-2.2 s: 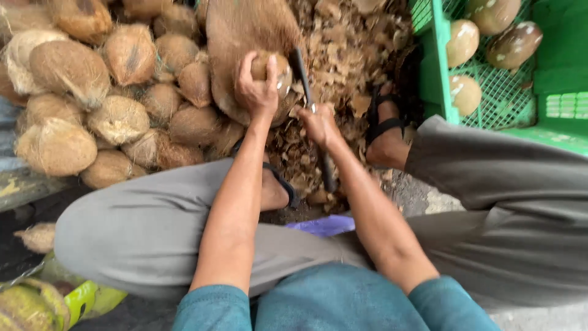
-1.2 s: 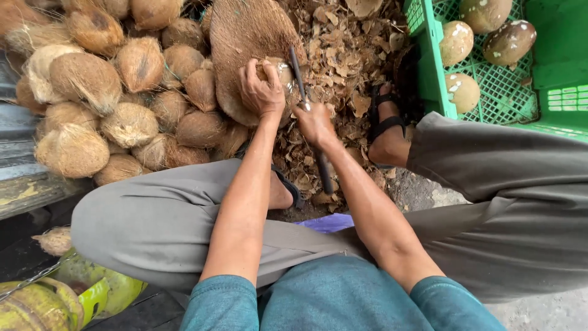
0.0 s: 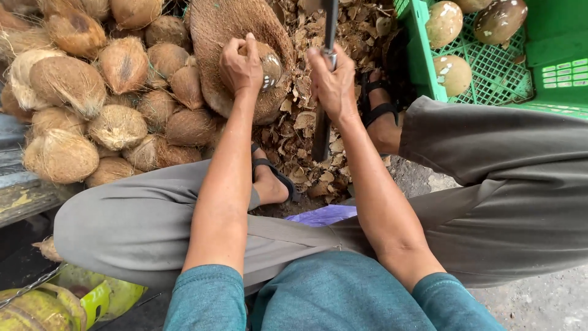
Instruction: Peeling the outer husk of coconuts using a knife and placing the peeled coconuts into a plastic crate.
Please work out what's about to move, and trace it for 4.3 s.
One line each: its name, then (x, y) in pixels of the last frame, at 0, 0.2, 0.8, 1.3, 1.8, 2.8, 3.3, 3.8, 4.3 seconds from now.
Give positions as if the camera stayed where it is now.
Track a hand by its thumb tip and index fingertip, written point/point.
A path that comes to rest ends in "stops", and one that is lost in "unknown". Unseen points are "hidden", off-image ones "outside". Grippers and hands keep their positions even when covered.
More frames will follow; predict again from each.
large knife with long dark handle: (328, 66) (315, 76) (307, 93) (310, 82) (312, 78) (310, 103) stops
left hand: (250, 38)/(253, 56) (249, 36)/(254, 54) (247, 40)/(256, 54) (245, 39)/(253, 51) (246, 39)/(254, 52) (261, 51)/(254, 59) (246, 48)/(245, 57) (243, 45)/(248, 54) (231, 54)/(238, 43)
right hand: (312, 54)/(317, 67) (300, 62)/(303, 78) (291, 88)/(296, 104) (291, 69)/(302, 89) (296, 64)/(301, 83) (296, 100)/(302, 108) (297, 101)/(305, 106) (297, 107)/(301, 118) (295, 100)/(305, 105)

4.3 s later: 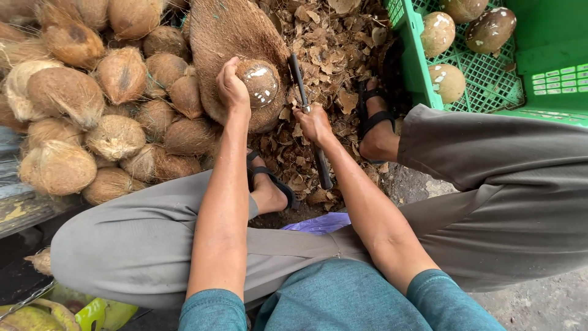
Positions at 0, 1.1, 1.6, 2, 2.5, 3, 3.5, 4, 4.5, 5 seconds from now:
partly peeled coconut with white spots: (255, 83) (272, 75) (271, 78) (263, 82) (260, 86) (258, 87) (255, 82) (257, 86) (257, 92) (258, 91)
large knife with long dark handle: (308, 113) (315, 97) (320, 90) (303, 109) (299, 99) (305, 110) (299, 114) (311, 101) (304, 100) (303, 93)
left hand: (231, 67)/(237, 56) (258, 55)/(261, 64) (260, 54)/(259, 61) (263, 53)/(253, 66) (243, 63)/(246, 77) (245, 64)/(249, 78) (242, 61)/(240, 72) (241, 66)/(240, 81) (243, 79)/(239, 83) (243, 78)/(239, 81)
right hand: (294, 110)/(304, 115) (298, 87)/(308, 106) (303, 80)/(310, 100) (284, 105)/(296, 126) (282, 90)/(294, 106) (290, 111)/(296, 99) (279, 114)/(289, 128) (294, 95)/(297, 103) (289, 91)/(291, 104) (286, 82)/(289, 98)

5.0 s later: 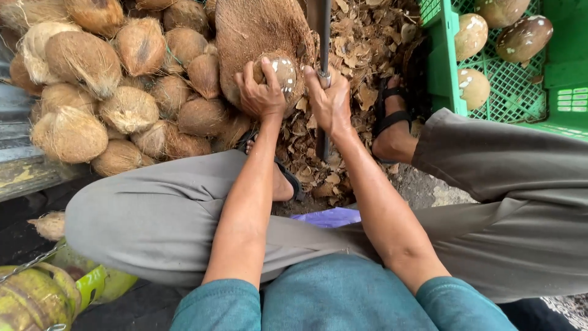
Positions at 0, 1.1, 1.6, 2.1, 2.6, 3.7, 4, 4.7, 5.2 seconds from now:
partly peeled coconut with white spots: (277, 75) (276, 74) (276, 76) (275, 75) (275, 68) (277, 60) (273, 61) (274, 65) (270, 65)
large knife with long dark handle: (324, 81) (322, 82) (316, 91) (309, 110) (330, 101) (328, 75) (317, 100) (334, 77) (335, 75)
left hand: (264, 59)/(258, 63) (267, 60)/(259, 59) (265, 63)/(259, 63) (263, 62)/(258, 62) (272, 44)/(258, 59) (261, 29)/(268, 52) (254, 34)/(266, 51) (261, 42)/(268, 54) (252, 39)/(264, 53)
right hand: (308, 68)/(310, 85) (303, 73)/(309, 91) (301, 87)/(306, 100) (298, 118)/(293, 124) (315, 101)/(319, 103) (310, 60)/(315, 83) (305, 95)/(305, 106) (319, 63)/(318, 83) (317, 63)/(324, 80)

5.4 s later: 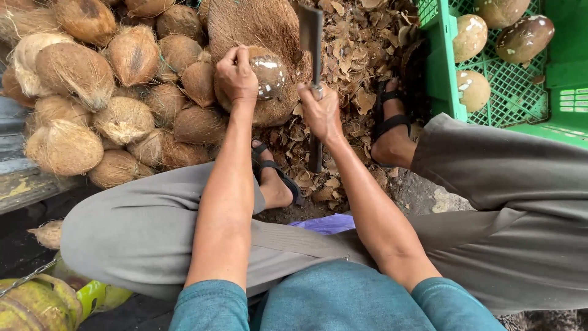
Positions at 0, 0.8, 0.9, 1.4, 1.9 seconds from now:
large knife with long dark handle: (317, 92) (327, 84) (327, 87) (330, 81) (332, 83)
left hand: (239, 48)/(250, 65) (245, 48)/(260, 61) (251, 48)/(262, 59) (255, 55)/(263, 66) (250, 54)/(265, 65)
right hand: (300, 85)/(308, 102) (308, 73)/(313, 91) (306, 79)/(310, 97) (312, 75)/(317, 91) (314, 73)/(316, 93)

